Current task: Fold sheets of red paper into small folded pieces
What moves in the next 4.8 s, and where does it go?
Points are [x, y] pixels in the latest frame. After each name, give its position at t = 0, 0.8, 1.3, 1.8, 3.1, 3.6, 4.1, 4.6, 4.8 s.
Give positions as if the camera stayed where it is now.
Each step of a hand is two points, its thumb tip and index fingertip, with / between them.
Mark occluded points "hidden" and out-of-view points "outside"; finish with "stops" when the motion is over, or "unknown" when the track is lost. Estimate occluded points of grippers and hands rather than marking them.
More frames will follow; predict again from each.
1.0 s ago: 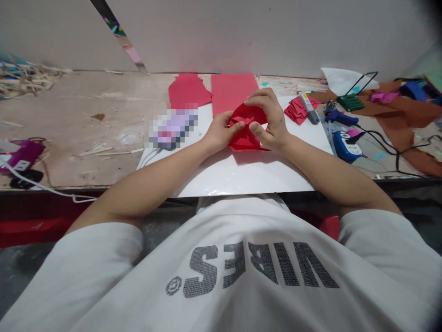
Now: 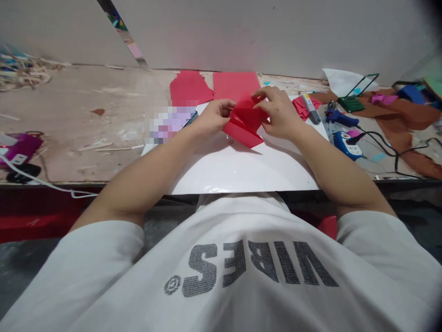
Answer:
creased red paper piece: [246, 121] [245, 125] [238, 129] [239, 128] [240, 128] [243, 133] stops
left hand: [244, 119]/[240, 113] [245, 154]/[241, 149] [224, 141]/[225, 146] [244, 159]/[250, 149] [245, 161]/[254, 149] [242, 138]/[242, 129] [237, 134]/[236, 135] [241, 132]/[237, 134] [243, 131]/[237, 134]
right hand: [250, 121]/[249, 117] [248, 111]/[255, 117] unknown

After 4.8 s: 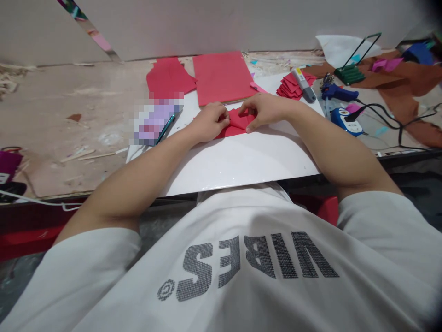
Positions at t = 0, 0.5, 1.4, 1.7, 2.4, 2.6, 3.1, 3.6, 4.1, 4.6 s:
creased red paper piece: [233, 123] [235, 122] [237, 119] [238, 118] [227, 114] [225, 112] [226, 114] [230, 117] [233, 116] [219, 83]
left hand: [233, 119]/[227, 124] [241, 121]/[232, 125] [244, 120]/[240, 118] [236, 119]/[237, 117] [252, 148]/[246, 123] [251, 135]/[246, 122] [248, 133]/[240, 109] [239, 141]/[227, 123] [238, 130]/[231, 123] [216, 88]/[217, 101]
right hand: [243, 136]/[241, 120] [241, 127]/[251, 119] [249, 122]/[254, 120] [255, 120]/[255, 118] [257, 120]/[253, 119] [256, 121]/[253, 119] [257, 121]/[253, 119] [246, 128]/[251, 115] [241, 112]/[249, 117] [224, 60]/[235, 65]

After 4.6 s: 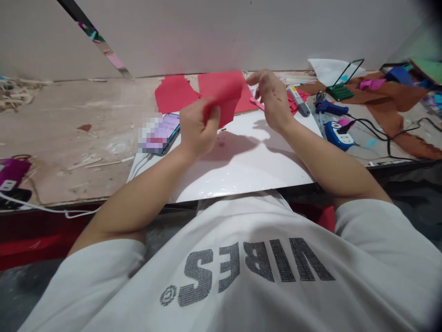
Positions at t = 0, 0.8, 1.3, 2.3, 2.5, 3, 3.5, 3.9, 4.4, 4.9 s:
creased red paper piece: [222, 100] [252, 129] [236, 128] [247, 134] [244, 134] stops
left hand: [220, 104]/[220, 115] [233, 134]/[229, 110] [227, 134]/[226, 111] [232, 144]/[231, 145] [236, 149]/[234, 147] [242, 153]/[241, 148] [242, 151]/[237, 148] [239, 148]/[232, 147] [238, 149]/[230, 145] [243, 152]/[240, 141]
right hand: [228, 81]/[237, 83] [256, 125]/[256, 120] [240, 138]/[243, 135] [246, 143]/[246, 136] [248, 151]/[247, 141] [250, 158]/[255, 150] [248, 163]/[254, 151] [252, 156]/[256, 152] [251, 158]/[256, 151] [253, 162]/[256, 150]

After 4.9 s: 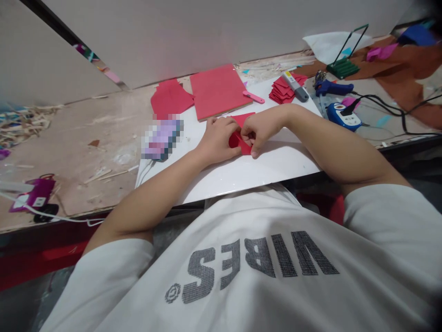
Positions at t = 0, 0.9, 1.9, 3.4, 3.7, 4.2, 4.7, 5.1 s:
left hand: [242, 148]/[238, 137] [239, 144]/[233, 151] [241, 146]/[232, 146] [239, 149]/[240, 147] [238, 145]/[240, 148] [240, 164]/[242, 147] [242, 181]/[246, 149] [241, 184]/[246, 146]
right hand: [252, 158]/[255, 145] [257, 161]/[249, 145] [245, 155]/[250, 144] [247, 153]/[253, 142] [249, 149]/[254, 141] [249, 153]/[252, 136] [251, 146]/[253, 134] [243, 151]/[252, 135]

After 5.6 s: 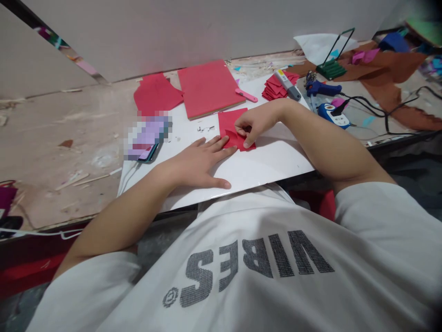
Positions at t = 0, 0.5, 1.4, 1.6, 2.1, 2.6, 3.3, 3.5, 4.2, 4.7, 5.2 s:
creased red paper piece: [234, 129] [233, 130] [232, 127] [233, 128] [234, 126] [216, 122] [215, 121] [215, 121] [220, 123] [221, 121] [218, 119]
left hand: [230, 187]/[235, 147] [228, 166]/[228, 154] [230, 145]/[235, 139] [230, 146]/[233, 137] [229, 142]/[226, 146] [210, 118]/[209, 117] [222, 118]/[218, 124] [220, 117]/[219, 126] [226, 121]/[221, 126] [230, 126]/[213, 137] [224, 118]/[214, 115]
right hand: [241, 155]/[246, 136] [239, 148]/[245, 139] [245, 150]/[248, 138] [241, 143]/[247, 133] [225, 120]/[238, 121] [219, 119]/[219, 120] [223, 113]/[227, 121] [225, 113]/[222, 120] [229, 107]/[227, 117] [224, 102]/[225, 113] [215, 77]/[235, 94]

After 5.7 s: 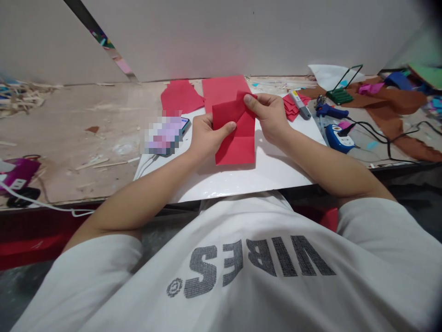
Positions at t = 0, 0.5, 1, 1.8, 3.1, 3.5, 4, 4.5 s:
creased red paper piece: [235, 130] [235, 131] [231, 130] [242, 112] [225, 108] [230, 118] [235, 117] [237, 115]
left hand: [239, 122]/[228, 122] [237, 123]/[227, 123] [238, 124]/[227, 119] [221, 108]/[217, 106] [223, 113]/[206, 117] [230, 122]/[215, 124] [230, 123]/[216, 123] [221, 118]/[210, 108]
right hand: [238, 87]/[247, 107] [237, 89]/[251, 107] [222, 112]/[236, 113] [242, 89]/[246, 97] [241, 105]/[236, 92] [234, 126]/[225, 119] [232, 121]/[240, 116] [249, 102]/[255, 105]

